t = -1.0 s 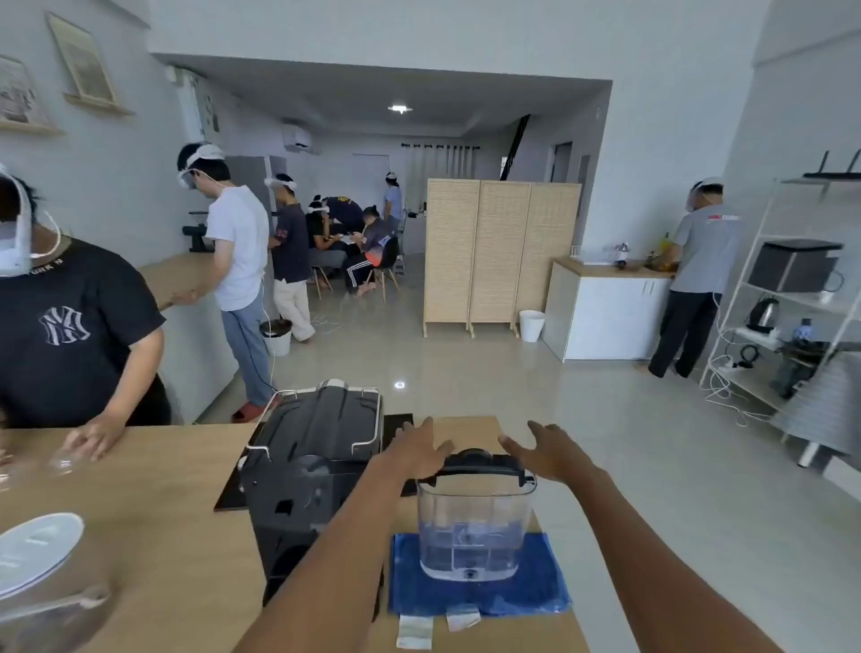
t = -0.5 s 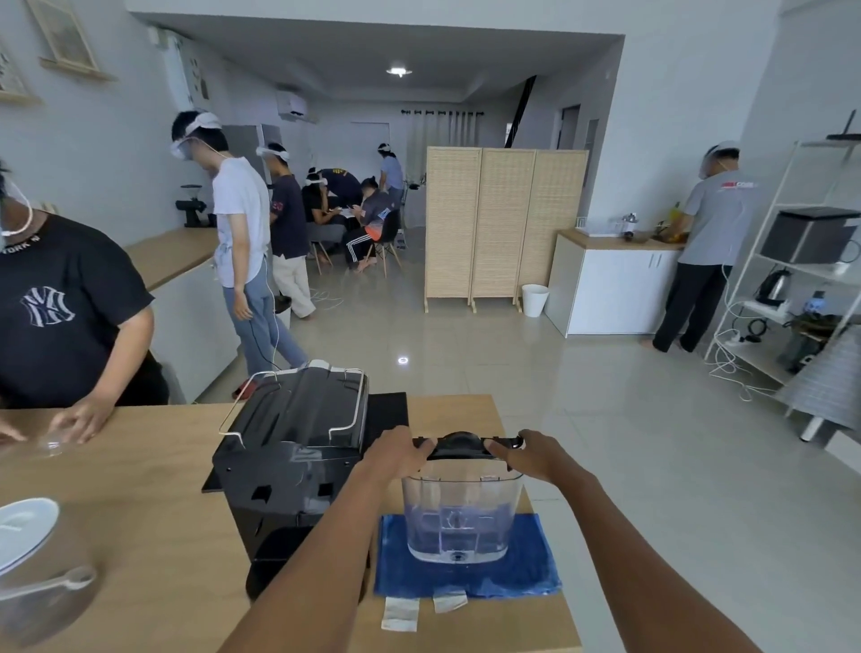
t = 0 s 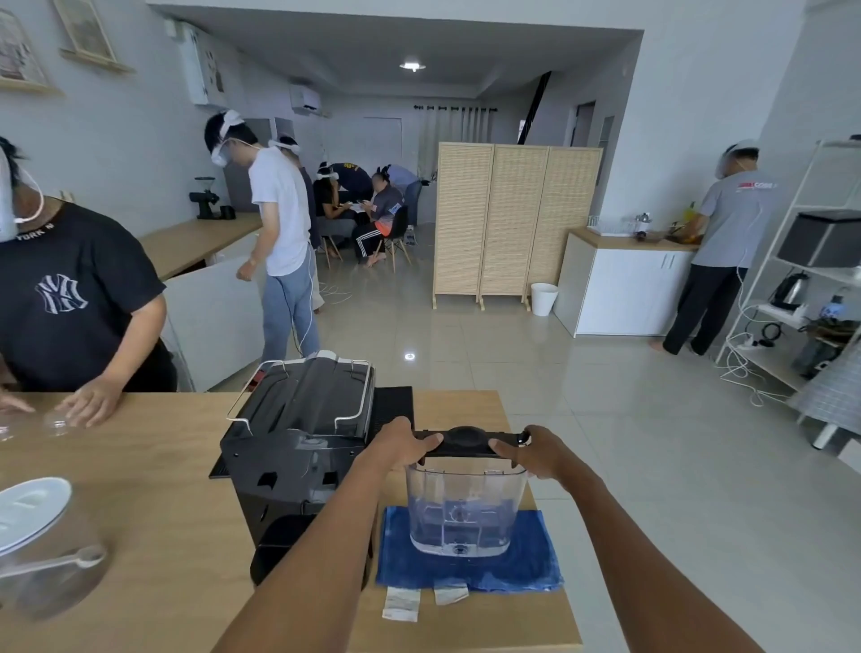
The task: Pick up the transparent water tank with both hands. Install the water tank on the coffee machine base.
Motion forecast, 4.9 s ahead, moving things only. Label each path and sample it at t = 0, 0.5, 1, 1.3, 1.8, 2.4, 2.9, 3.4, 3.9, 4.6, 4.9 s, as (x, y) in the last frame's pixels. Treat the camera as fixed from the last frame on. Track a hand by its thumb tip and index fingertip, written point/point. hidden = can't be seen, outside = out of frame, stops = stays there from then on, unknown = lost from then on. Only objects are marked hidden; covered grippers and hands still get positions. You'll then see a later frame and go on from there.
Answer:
transparent water tank with black lid: (464, 494) (463, 494) (463, 494) (464, 493) (464, 492) (464, 491) (463, 494) (466, 494) (464, 491) (469, 488) (441, 501)
left hand: (442, 436)/(412, 437) (446, 439)/(411, 442) (440, 441)/(420, 423) (433, 434)/(421, 410) (429, 437)/(418, 417) (443, 414)/(432, 415) (443, 455)/(430, 424) (444, 464)/(430, 425) (448, 489)/(426, 424) (447, 488)/(424, 411) (413, 499)/(383, 419)
right hand: (490, 442)/(514, 451) (491, 445)/(513, 449) (490, 448)/(510, 426) (492, 444)/(514, 410) (492, 445)/(517, 410) (497, 436)/(511, 418) (494, 462)/(504, 425) (496, 468)/(508, 428) (483, 505)/(504, 435) (496, 497)/(515, 422) (470, 506)/(489, 424)

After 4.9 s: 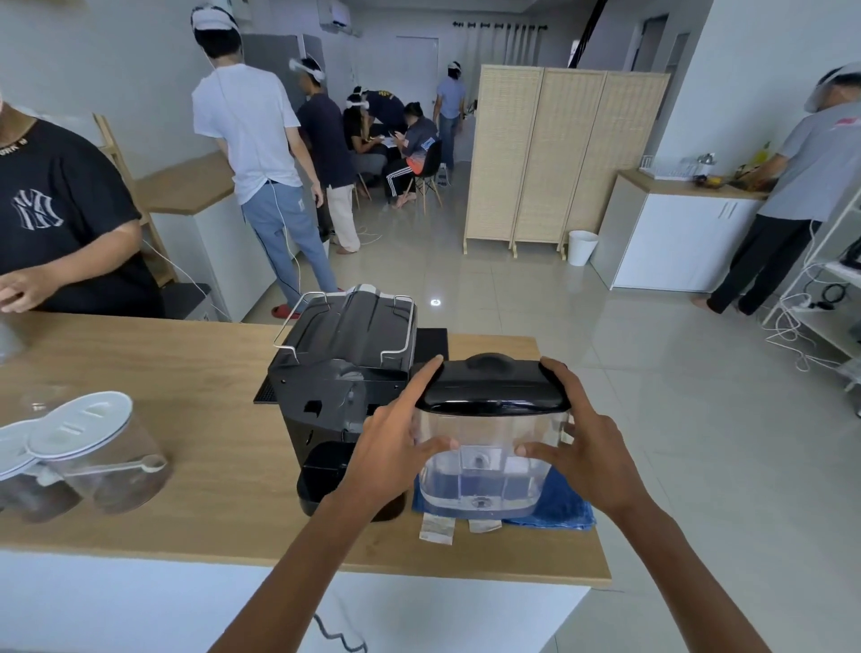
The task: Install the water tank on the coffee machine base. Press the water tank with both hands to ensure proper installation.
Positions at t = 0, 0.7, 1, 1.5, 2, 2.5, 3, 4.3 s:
transparent water tank with black lid: (488, 439) (355, 433) (339, 427) (337, 429) (340, 435) (338, 437) (357, 439) (357, 439)
left hand: (464, 434)/(434, 354) (314, 422)/(282, 344) (301, 413)/(267, 343) (292, 415)/(266, 350) (300, 429)/(271, 365) (298, 433)/(266, 368) (290, 533)/(272, 477) (282, 547)/(273, 508)
right hand: (519, 445)/(543, 366) (373, 439)/(408, 356) (353, 426)/(393, 346) (350, 431)/(384, 350) (352, 443)/(395, 364) (348, 445)/(399, 366) (378, 529)/(418, 488) (373, 544)/(415, 511)

